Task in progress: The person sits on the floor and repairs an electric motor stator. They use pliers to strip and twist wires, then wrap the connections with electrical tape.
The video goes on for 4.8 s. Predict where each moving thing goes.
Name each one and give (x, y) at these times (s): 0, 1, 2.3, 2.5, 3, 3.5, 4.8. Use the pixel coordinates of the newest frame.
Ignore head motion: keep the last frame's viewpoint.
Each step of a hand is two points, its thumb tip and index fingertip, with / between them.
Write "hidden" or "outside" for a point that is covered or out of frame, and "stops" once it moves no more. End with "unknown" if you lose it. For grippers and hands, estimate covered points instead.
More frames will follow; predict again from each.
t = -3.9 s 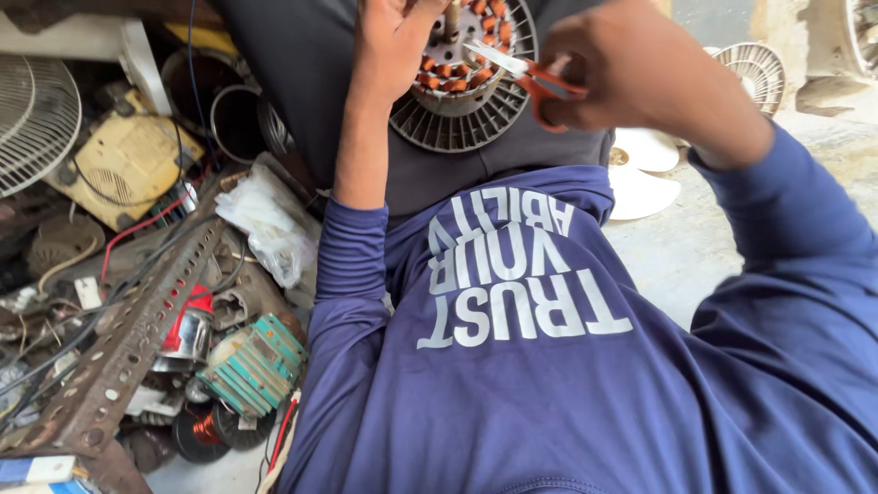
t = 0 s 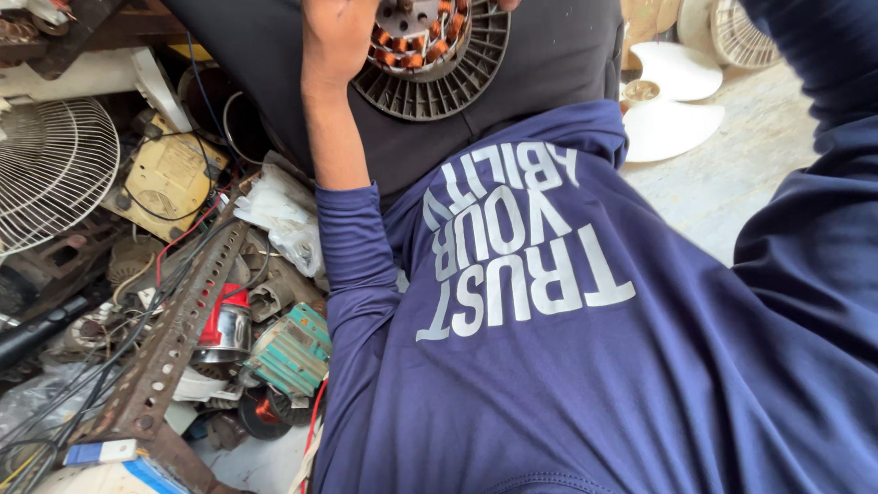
copper-wound motor stator with lead wires: (412, 25) (402, 46) (408, 65) (398, 42) (389, 36) (408, 41) (388, 28)
orange-handled scissors: hidden (467, 56) (477, 45) (481, 59) (507, 54) hidden (523, 15)
black ribbed plastic spool: (428, 69) (428, 69) (428, 69) (428, 69) (428, 69) (418, 45) (400, 7)
left hand: outside outside (400, 46)/(394, 23) (399, 45)/(394, 26) (406, 61)/(400, 35) (391, 22)/(394, 6) (420, 44)/(402, 10)
right hand: (516, 85)/(496, 61) (481, 90)/(483, 60) (495, 35)/(487, 63) (498, 34)/(486, 80) (494, 61)/(502, 36) (446, 41)/(414, 18) (432, 80)/(437, 56)

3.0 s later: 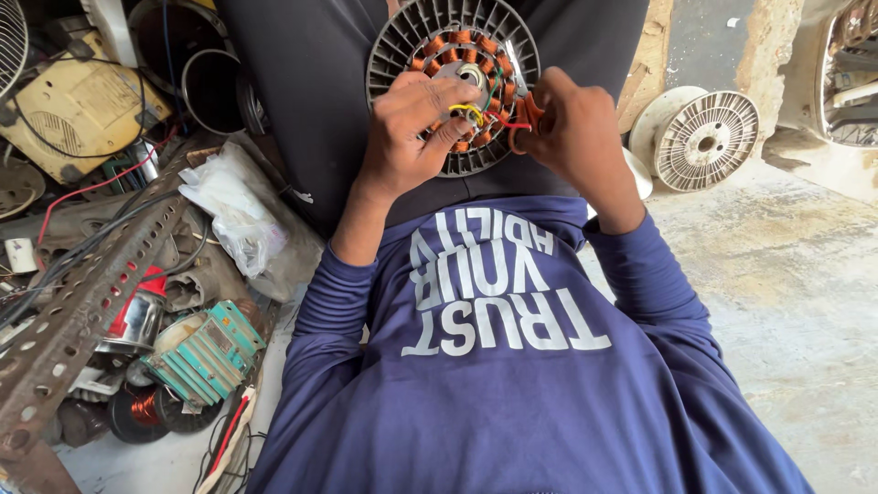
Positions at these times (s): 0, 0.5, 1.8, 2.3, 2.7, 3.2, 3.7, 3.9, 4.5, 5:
copper-wound motor stator with lead wires: (461, 85) (460, 84) (452, 70) (456, 63) (455, 67) (457, 76) (485, 70) (490, 44) (512, 49) (530, 42)
orange-handled scissors: (525, 118) hidden (549, 77) stops
black ribbed plastic spool: (456, 89) (461, 87) (466, 45) stops
left hand: (469, 114)/(472, 89) (450, 61)/(459, 49) (494, 109)/(494, 76) (489, 106)/(508, 72) (490, 99)/(505, 67) (485, 104)/(504, 70) (516, 123)/(520, 108) (522, 107)/(519, 96) (538, 88)/(551, 78) (553, 79)/(573, 68)
right hand: (524, 129)/(540, 111) (493, 98)/(475, 68) (467, 126)/(481, 109) (484, 150)/(481, 122) (491, 146)/(482, 120) (503, 155)/(488, 127) (536, 92)/(538, 79) (546, 84)/(550, 81) (539, 55)/(550, 58) (540, 23)/(548, 15)

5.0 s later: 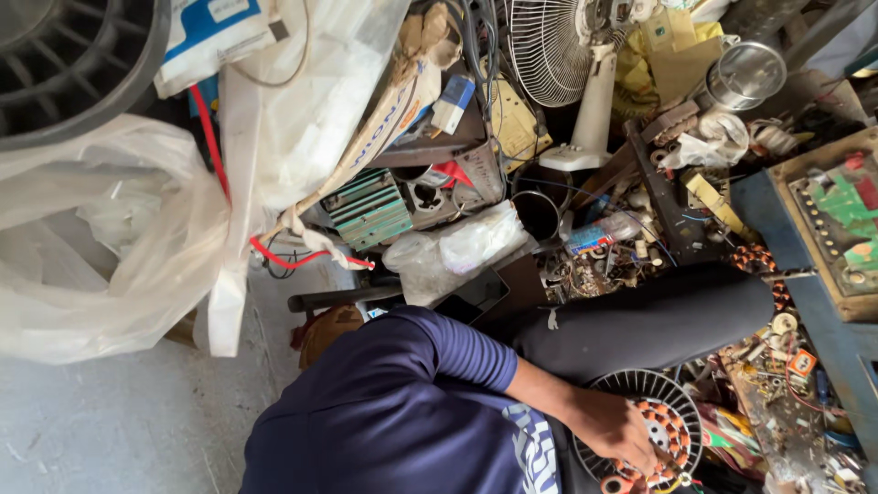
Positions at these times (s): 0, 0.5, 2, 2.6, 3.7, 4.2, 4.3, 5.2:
copper-wound motor stator with lead wires: (654, 436) (681, 399) (668, 413) (668, 415) (675, 417) stops
left hand: (634, 459)/(650, 476) (662, 433)/(677, 439) (645, 435)/(659, 448) (643, 431)/(663, 434) stops
right hand: (670, 442)/(675, 446) (663, 438)/(675, 436) (646, 449)/(665, 463) (637, 450)/(646, 456) (654, 454)/(654, 462) (653, 447)/(668, 458) (651, 446)/(665, 455) (649, 447)/(661, 457)

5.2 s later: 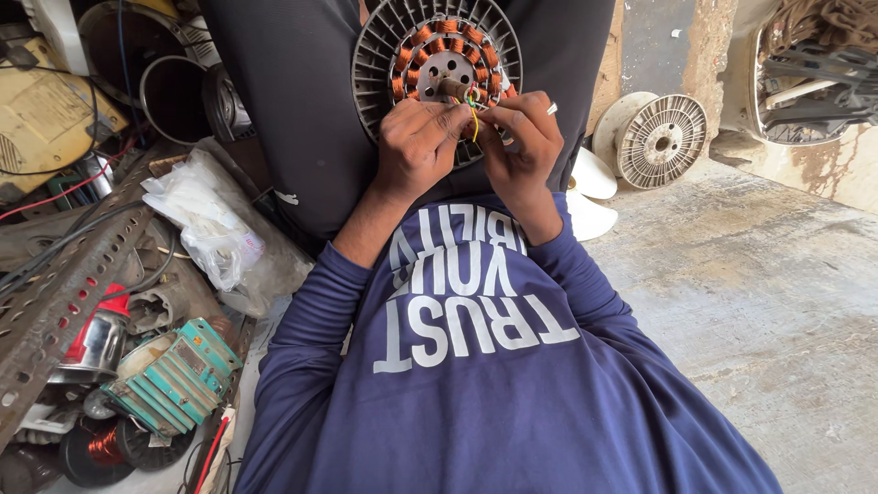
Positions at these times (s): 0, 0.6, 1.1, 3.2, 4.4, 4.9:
copper-wound motor stator with lead wires: (446, 71) (446, 75) (444, 72) (450, 130) (449, 171) (449, 171)
black ribbed plastic spool: (436, 74) (436, 74) (436, 74) (453, 106) (441, 157) (441, 157)
left hand: (461, 116)/(466, 105) (461, 116)/(464, 101) (452, 114)/(475, 98) (487, 37)/(475, 22) (449, 67)/(458, 59) (423, 35)/(420, 35)
right hand: (477, 120)/(486, 116) (478, 124)/(483, 115) (475, 119)/(481, 110) outside outside unknown

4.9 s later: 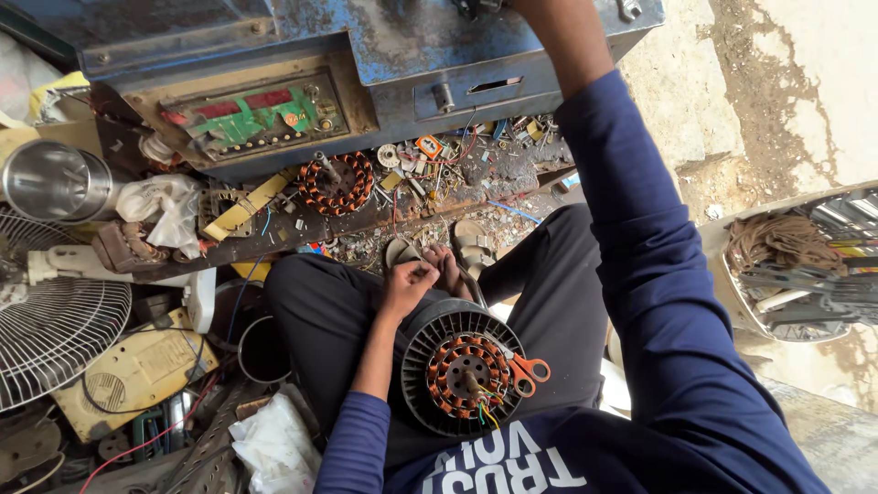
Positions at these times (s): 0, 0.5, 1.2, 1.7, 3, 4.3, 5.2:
copper-wound motor stator with lead wires: (468, 375) (468, 375) (468, 375) (468, 375) (468, 375) (468, 375) (474, 333)
thin white insulating sleeve: hidden hidden (442, 269) (437, 256) (441, 252) (434, 256) (547, 373)
left hand: (438, 271)/(436, 270) (438, 271)/(436, 265) (443, 276)/(440, 269) (437, 262)/(436, 264) (432, 254)/(430, 250) (432, 252)/(425, 263) (486, 377)/(487, 368)

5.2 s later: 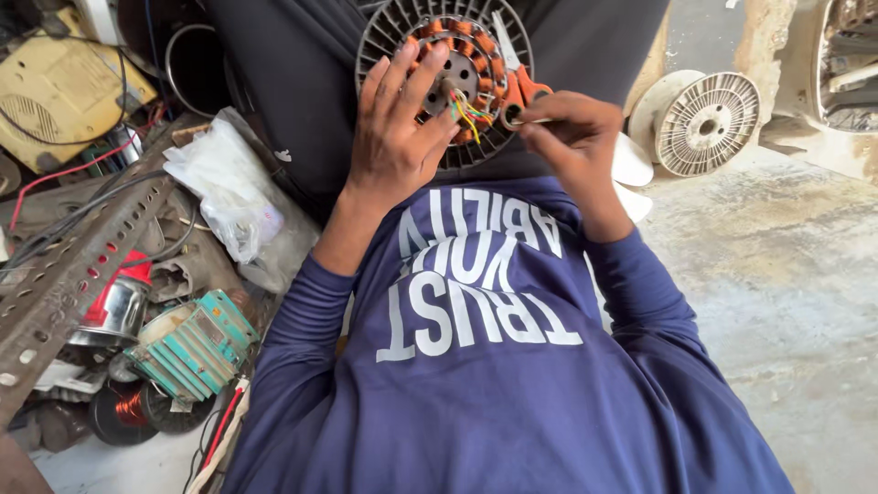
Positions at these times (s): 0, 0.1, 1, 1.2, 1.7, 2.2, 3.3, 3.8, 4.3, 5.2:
thin white insulating sleeve: (532, 122) (523, 121) (489, 116) (501, 108) (497, 101) (486, 93) (489, 96) (489, 92) hidden hidden
left hand: (454, 123)/(456, 110) (463, 116)/(467, 107) (464, 98)/(466, 97) (459, 96)/(457, 94) (453, 94)/(447, 77) (453, 78)/(466, 60) (472, 97)/(479, 84) (477, 95)/(480, 83) (471, 92)/(480, 84) (470, 87)/(456, 102)
right hand: (528, 123)/(528, 112) (515, 126)/(517, 115) (484, 113)/(482, 106) (489, 106)/(488, 103) (486, 99)/(497, 96) (466, 95)/(484, 77) (488, 104)/(494, 99) (485, 96)/(492, 97) (506, 93)/(514, 75) (501, 82)/(496, 78)

